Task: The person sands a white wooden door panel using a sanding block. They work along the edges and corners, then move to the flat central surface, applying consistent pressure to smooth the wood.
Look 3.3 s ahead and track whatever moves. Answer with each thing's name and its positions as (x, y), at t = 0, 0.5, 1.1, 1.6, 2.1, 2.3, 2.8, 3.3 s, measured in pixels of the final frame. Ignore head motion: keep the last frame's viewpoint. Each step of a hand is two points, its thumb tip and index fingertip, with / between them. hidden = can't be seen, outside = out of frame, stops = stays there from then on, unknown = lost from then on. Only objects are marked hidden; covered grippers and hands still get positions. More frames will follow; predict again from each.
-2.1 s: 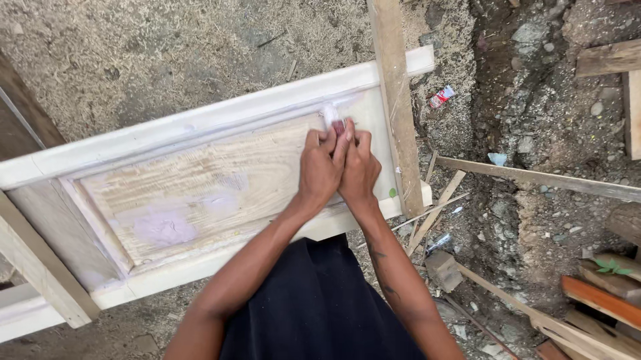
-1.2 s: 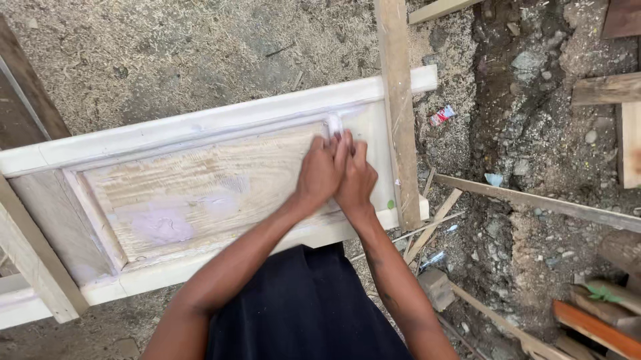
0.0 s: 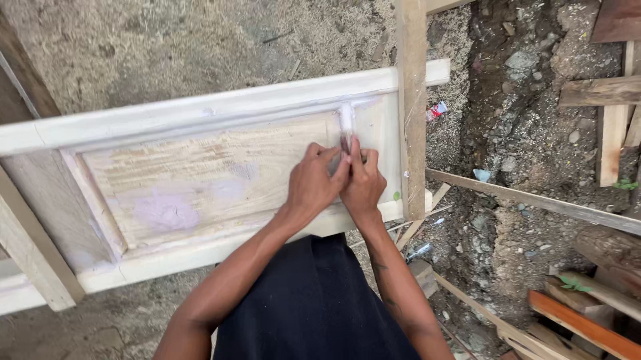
reddish folded sandpaper block: (346, 146) (340, 130) (344, 140) (336, 138) (339, 133) (339, 131) (338, 131) (352, 150)
left hand: (347, 158)/(337, 151) (247, 147)/(242, 136) (240, 142)/(237, 136) (238, 147)/(235, 141) (239, 145)/(236, 139) (239, 145)/(236, 139) (237, 141)/(234, 135) (249, 156)/(243, 153)
right hand: (343, 153)/(353, 132) (339, 140)/(345, 120) (343, 147)/(352, 125) (338, 146)/(344, 126) (340, 142)/(346, 125) (339, 139)/(346, 121) (340, 139)/(346, 121) (349, 154)/(353, 144)

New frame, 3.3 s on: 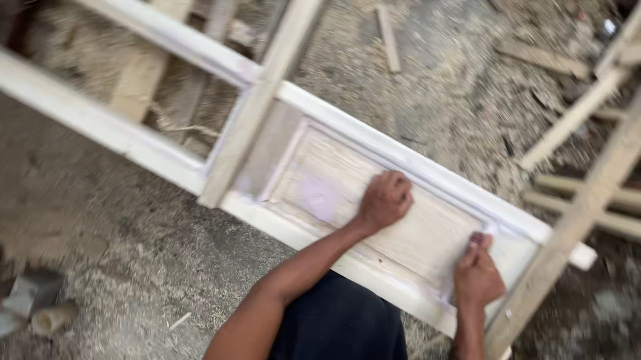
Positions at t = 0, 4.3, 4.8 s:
reddish folded sandpaper block: (478, 241) (478, 249) (460, 279)
right hand: (475, 242)/(481, 237) (478, 262)/(479, 242) (464, 287)/(459, 265)

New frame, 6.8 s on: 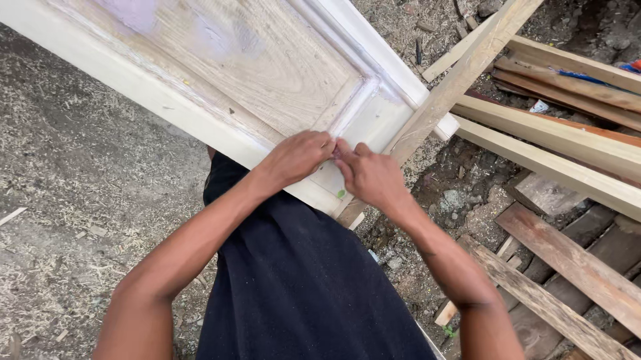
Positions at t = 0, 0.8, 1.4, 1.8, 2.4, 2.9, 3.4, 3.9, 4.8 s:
reddish folded sandpaper block: (337, 151) (353, 159) (313, 136) (316, 114) (331, 158) (335, 149) (338, 145) (347, 130) (355, 127)
left hand: (325, 153)/(327, 148) (324, 148)/(330, 137) (314, 125)/(313, 128) (322, 95)/(320, 98) (307, 129)/(311, 123) (184, 63)/(189, 60) (196, 57)/(200, 53) (191, 57)/(194, 55) (194, 52)/(197, 52)
right hand: (337, 162)/(339, 140) (344, 162)/(365, 147) (307, 141)/(326, 137) (326, 173)/(341, 172) (324, 157)/(336, 154) (333, 148)/(350, 148) (334, 145)/(347, 145) (341, 136)/(351, 139) (348, 132)/(356, 134)

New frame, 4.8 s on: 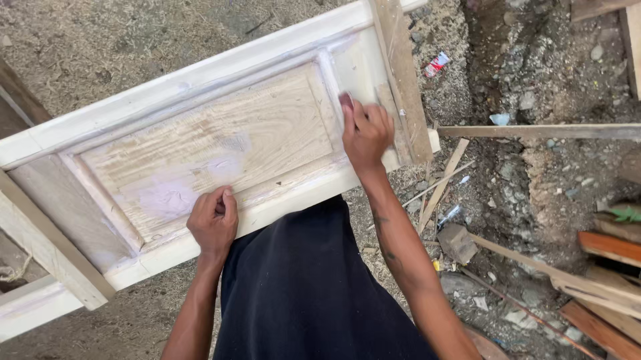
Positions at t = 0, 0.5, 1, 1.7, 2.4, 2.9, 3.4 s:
reddish folded sandpaper block: (346, 103) (347, 103) (352, 128) (337, 63) (343, 102) (340, 105) (349, 103)
right hand: (346, 112)/(352, 106) (345, 114)/(351, 108) (352, 133)/(355, 124) (335, 83)/(338, 78) (342, 106)/(345, 98) (342, 108)/(347, 102) (347, 114)/(355, 107)

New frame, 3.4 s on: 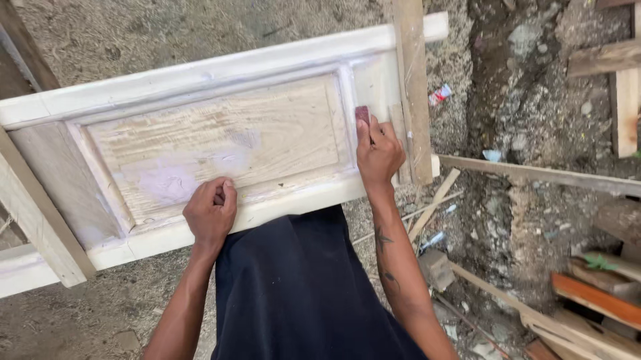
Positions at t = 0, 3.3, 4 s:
reddish folded sandpaper block: (363, 117) (372, 172) (369, 170)
right hand: (360, 127)/(368, 122) (378, 170)/(367, 179) (374, 163)/(363, 170)

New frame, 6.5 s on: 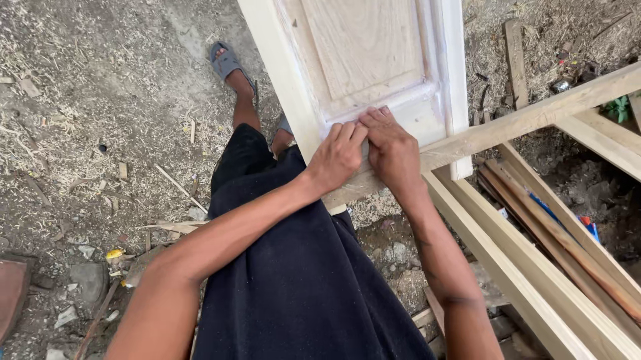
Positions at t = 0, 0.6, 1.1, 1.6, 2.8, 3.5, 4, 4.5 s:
reddish folded sandpaper block: (369, 117) (365, 133) (375, 120) (398, 114) (363, 136) (366, 126) (381, 119) (373, 118)
left hand: (350, 153)/(353, 142) (342, 159)/(348, 144) (351, 153)/(354, 146) (337, 118)/(335, 108) (301, 5)/(258, 8) (298, 3)/outside (298, 2)/outside outside
right hand: (372, 132)/(359, 124) (366, 143)/(351, 133) (372, 134)/(359, 127) (409, 119)/(391, 113) (353, 154)/(334, 136) (355, 148)/(336, 131) (359, 144)/(343, 126) (359, 143)/(341, 127)

